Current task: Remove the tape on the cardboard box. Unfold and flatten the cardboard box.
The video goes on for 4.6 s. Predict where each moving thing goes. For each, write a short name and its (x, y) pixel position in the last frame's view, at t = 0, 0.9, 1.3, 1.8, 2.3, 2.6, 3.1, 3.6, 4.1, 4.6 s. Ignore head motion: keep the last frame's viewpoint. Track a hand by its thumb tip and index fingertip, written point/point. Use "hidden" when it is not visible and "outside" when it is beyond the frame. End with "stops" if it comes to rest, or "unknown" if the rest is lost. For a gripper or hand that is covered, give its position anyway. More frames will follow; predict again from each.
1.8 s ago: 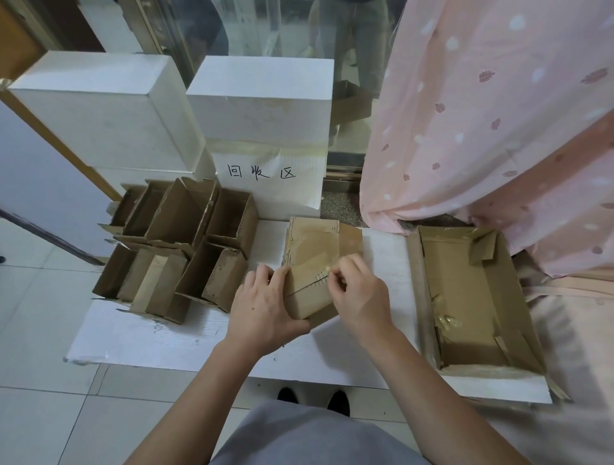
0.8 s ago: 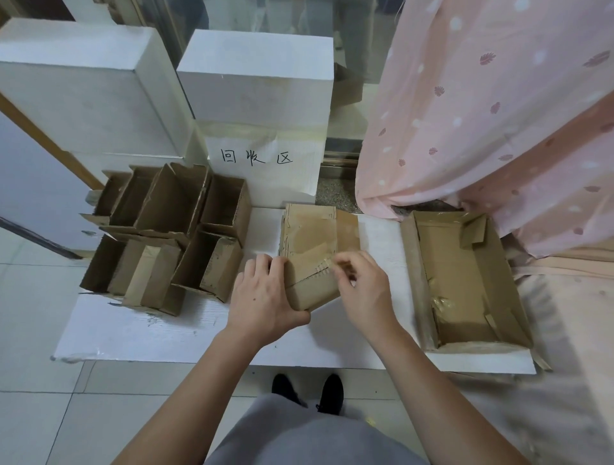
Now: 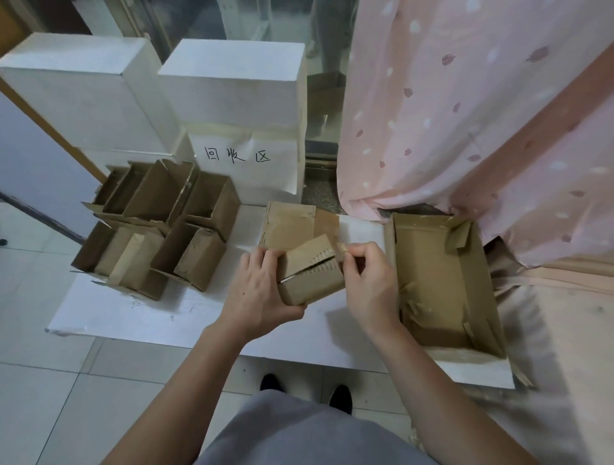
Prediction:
small brown cardboard box: (309, 271) (345, 287) (360, 295) (365, 292) (363, 285) (359, 285) (345, 265) (306, 261) (305, 262) (305, 249)
strip of clear tape: (342, 247) (378, 270) (391, 281) (409, 283) (421, 290) hidden hidden hidden hidden hidden
left hand: (304, 309)/(284, 255) (343, 322)/(321, 268) (355, 327)/(340, 274) (356, 324)/(343, 271) (356, 314)/(343, 259) (356, 305)/(343, 257) (344, 271)/(313, 232) (286, 255)/(281, 231) (289, 294)/(275, 227) (291, 273)/(271, 211)
right hand: (350, 255)/(348, 253) (380, 270)/(383, 276) (392, 287)/(390, 284) (406, 287)/(411, 285) (421, 302)/(421, 293) (394, 301)/(391, 250) (353, 281)/(363, 236) (323, 263)/(323, 240) (311, 294)/(325, 230) (309, 275)/(339, 208)

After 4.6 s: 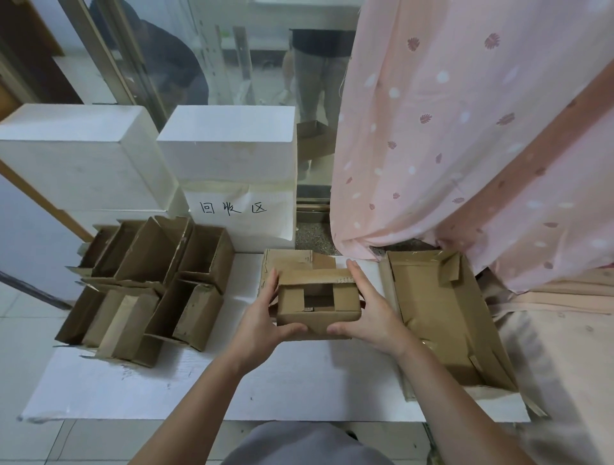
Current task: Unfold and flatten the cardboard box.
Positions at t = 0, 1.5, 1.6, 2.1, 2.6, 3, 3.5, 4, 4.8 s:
small brown cardboard box: (318, 303) (327, 299) (326, 298) (324, 301) (317, 303) (317, 302) (308, 308) (316, 313) (325, 316)
left hand: (305, 330)/(279, 266) (329, 313)/(291, 262) (327, 311)/(290, 264) (295, 295)/(289, 271) (287, 294)/(280, 273) (276, 292)/(284, 274) (257, 290)/(270, 278) (274, 293)/(285, 291) (291, 307)/(278, 262)
right hand: (325, 331)/(347, 259) (332, 336)/(356, 268) (333, 337)/(356, 268) (334, 322)/(356, 271) (353, 291)/(353, 269) (356, 290)/(359, 267) (330, 356)/(345, 272) (332, 311)/(364, 259) (349, 297)/(376, 271)

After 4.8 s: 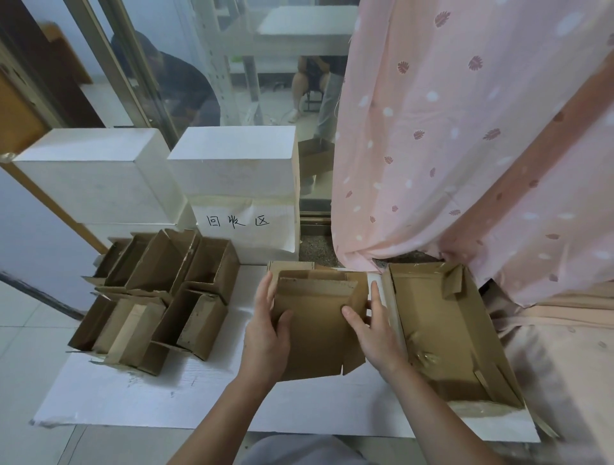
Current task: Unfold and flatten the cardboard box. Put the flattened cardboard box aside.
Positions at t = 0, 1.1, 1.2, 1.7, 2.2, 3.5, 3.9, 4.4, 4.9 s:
small brown cardboard box: (319, 324) (300, 339) (301, 325) (301, 298) (302, 299) (300, 290) (297, 296) stops
left hand: (286, 314)/(273, 270) (272, 328)/(259, 288) (274, 312)/(266, 281) (281, 285)/(276, 271) (287, 291)/(276, 276) (297, 308)/(293, 288) (265, 304)/(254, 278) (136, 354)/(113, 326) (65, 351)/(60, 326)
right hand: (345, 306)/(372, 281) (321, 337)/(331, 293) (323, 324)/(333, 289) (321, 296)/(326, 282) (319, 298)/(322, 289) (307, 306)/(310, 291) (286, 296)/(282, 272) (161, 338)/(146, 311) (81, 343)/(85, 314)

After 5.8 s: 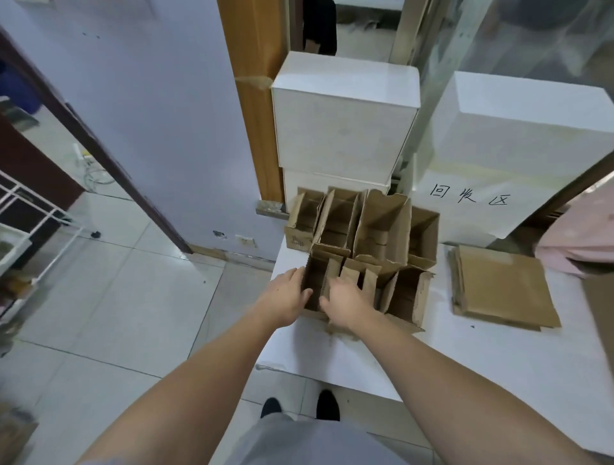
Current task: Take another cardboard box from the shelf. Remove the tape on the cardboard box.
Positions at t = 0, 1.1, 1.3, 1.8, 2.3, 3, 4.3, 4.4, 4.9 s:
small brown cardboard box: (320, 280) (290, 285) (290, 279) (283, 257) (324, 246) (560, 309) outside outside outside
left hand: (310, 287)/(302, 266) (284, 328)/(281, 271) (277, 303)/(281, 265) (271, 258)/(272, 239) (316, 247)/(308, 212) (551, 318)/(540, 273) outside/(593, 284) outside/(609, 290) outside/(595, 302)
right hand: (323, 295)/(329, 287) (293, 322)/(294, 281) (290, 306)/(294, 275) (284, 265)/(309, 234) (326, 245)/(367, 217) (576, 327)/outside outside outside outside

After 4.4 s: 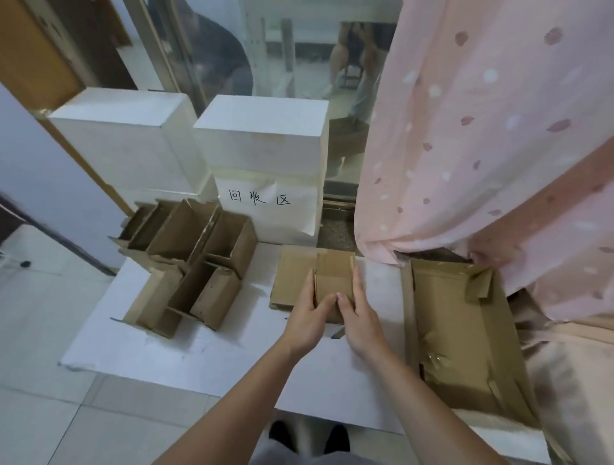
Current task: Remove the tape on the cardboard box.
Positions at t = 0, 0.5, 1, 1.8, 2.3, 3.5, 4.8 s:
small brown cardboard box: (334, 282) (346, 303) (322, 293) (317, 285) (311, 301) (318, 313) (310, 310)
left hand: (337, 291)/(321, 268) (339, 299)/(315, 279) (326, 288)/(300, 284) (298, 278)/(298, 282) (302, 289)/(290, 268) (341, 326)/(301, 265) (337, 326)/(301, 273)
right hand: (341, 293)/(357, 265) (366, 301)/(376, 277) (343, 294)/(355, 270) (328, 305)/(344, 268) (335, 278)/(345, 262) (321, 300)/(331, 287) (320, 287)/(319, 290)

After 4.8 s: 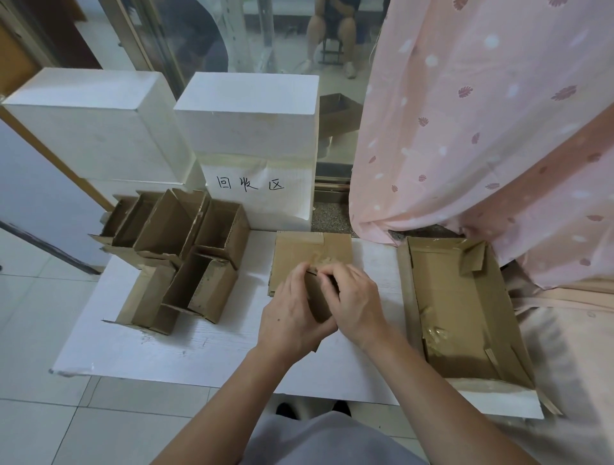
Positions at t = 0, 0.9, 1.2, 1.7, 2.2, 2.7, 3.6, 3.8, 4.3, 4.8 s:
left hand: (346, 311)/(305, 260) (331, 306)/(302, 263) (333, 307)/(304, 264) (323, 313)/(306, 267) (325, 320)/(312, 274) (324, 326)/(316, 275) (319, 327)/(307, 278) (316, 329)/(304, 280) (310, 329)/(304, 279) (309, 335)/(304, 284)
right hand: (326, 274)/(325, 276) (310, 277)/(313, 279) (315, 272)/(315, 273) (321, 269)/(316, 269) (320, 282)/(320, 282) (330, 276)/(334, 272) (334, 276)/(335, 279) (321, 283)/(318, 285) (313, 284)/(317, 278) (325, 287)/(326, 289)

